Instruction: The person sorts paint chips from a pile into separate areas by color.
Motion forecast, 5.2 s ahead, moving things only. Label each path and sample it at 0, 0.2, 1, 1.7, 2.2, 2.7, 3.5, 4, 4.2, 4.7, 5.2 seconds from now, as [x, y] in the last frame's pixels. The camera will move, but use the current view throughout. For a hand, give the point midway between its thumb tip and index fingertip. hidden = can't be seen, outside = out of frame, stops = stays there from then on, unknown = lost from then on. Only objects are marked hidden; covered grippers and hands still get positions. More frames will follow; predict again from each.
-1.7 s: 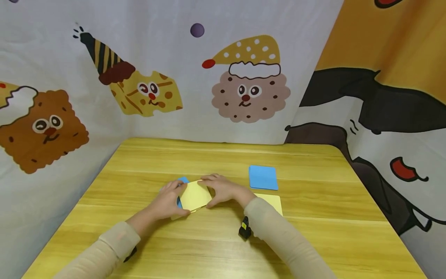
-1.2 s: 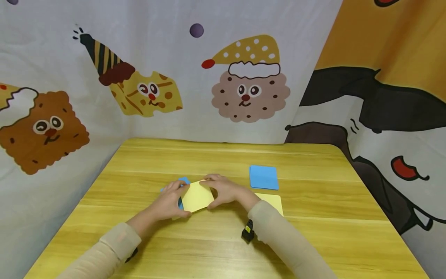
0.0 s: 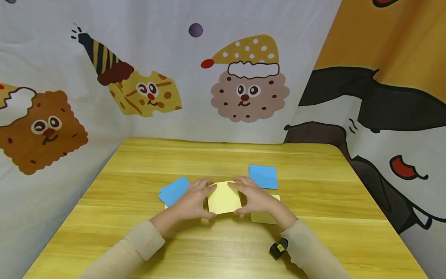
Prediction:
yellow paint chip: [224, 198] [231, 199] [260, 206] [267, 208] [267, 209] [262, 211] stops
blue paint chip: [175, 191] [175, 191] [175, 191] [175, 191] [175, 191] [175, 191] [175, 191] [175, 191] [175, 191] [175, 191] [167, 201]
left hand: [217, 201] [224, 202] [254, 210] [261, 210] unknown
right hand: [232, 199] [239, 201] [269, 211] [276, 210] [275, 211] [276, 209] [255, 202] [233, 201] [225, 202] [206, 201] [192, 195]

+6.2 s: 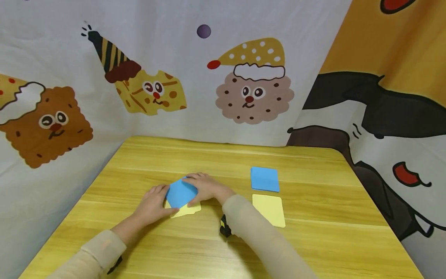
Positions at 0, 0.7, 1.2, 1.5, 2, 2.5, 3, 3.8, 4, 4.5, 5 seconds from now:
blue paint chip: [181, 195] [180, 195] [185, 194] [191, 194] [202, 192] [221, 191] [242, 188] [262, 181] [265, 179] stops
left hand: [174, 198] [174, 198] [178, 198] [183, 197] [196, 197] [215, 195] [235, 191] [255, 182] [259, 181] stops
right hand: [184, 192] [184, 194] [189, 194] [194, 193] [206, 193] [225, 192] [245, 190] [267, 184] [270, 183] stops

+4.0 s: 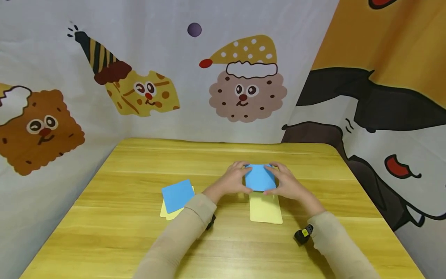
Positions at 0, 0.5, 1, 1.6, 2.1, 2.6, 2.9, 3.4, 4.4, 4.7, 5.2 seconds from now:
left hand: [254, 179] [257, 176] [257, 177] [256, 176] [256, 179] [247, 186] [241, 188] [220, 188] [176, 195] [170, 197] [170, 199]
right hand: [266, 180] [267, 176] [267, 178] [269, 178] [267, 182] [257, 185] [248, 186] [229, 191] [196, 195] [190, 193] [186, 193]

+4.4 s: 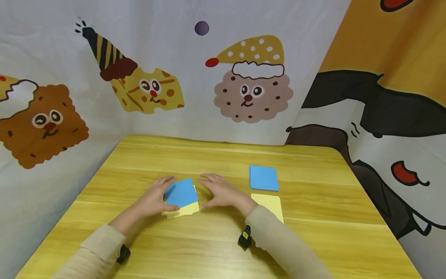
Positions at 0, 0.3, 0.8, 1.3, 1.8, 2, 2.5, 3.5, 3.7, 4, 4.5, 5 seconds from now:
blue paint chip: [181, 194] [181, 195] [180, 194] [180, 195] [181, 195] [184, 195] [196, 195] [235, 193] [244, 190] [253, 184] [262, 176] [265, 177]
left hand: [179, 194] [172, 196] [172, 198] [172, 198] [173, 197] [175, 197] [188, 198] [227, 194] [235, 191] [245, 185] [254, 176] [259, 176]
right hand: [199, 194] [193, 193] [189, 192] [188, 193] [188, 195] [191, 195] [204, 195] [243, 194] [252, 192] [262, 186] [270, 178] [273, 178]

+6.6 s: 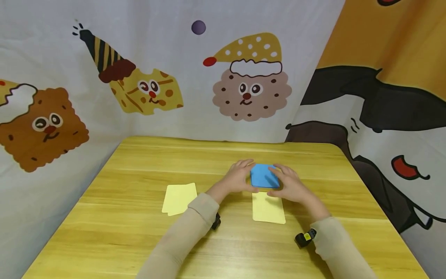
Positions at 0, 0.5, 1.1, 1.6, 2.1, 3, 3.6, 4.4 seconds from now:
left hand: [259, 177] [250, 184] [229, 190] [204, 193] [181, 199] [172, 199] [172, 200] [179, 200]
right hand: [269, 181] [258, 186] [238, 190] [217, 196] [198, 201] unknown

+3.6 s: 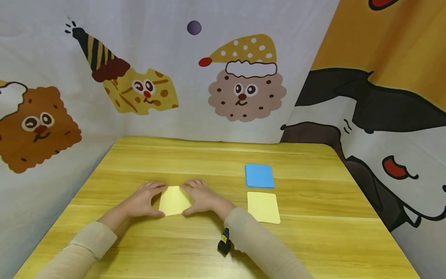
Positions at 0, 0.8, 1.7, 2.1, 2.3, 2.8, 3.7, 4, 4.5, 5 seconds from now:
yellow paint chip: [175, 201] [182, 197] [214, 198] [230, 201] [236, 202] [252, 205] [261, 204] [262, 205] [257, 204] [257, 204]
left hand: [167, 201] [174, 201] [208, 201] [225, 204] [232, 205] [249, 207] [258, 208] [258, 209] [255, 207] [243, 204]
right hand: [181, 200] [188, 199] [223, 201] [239, 204] [246, 205] [263, 209] [272, 208] [272, 209] [272, 207] [262, 205]

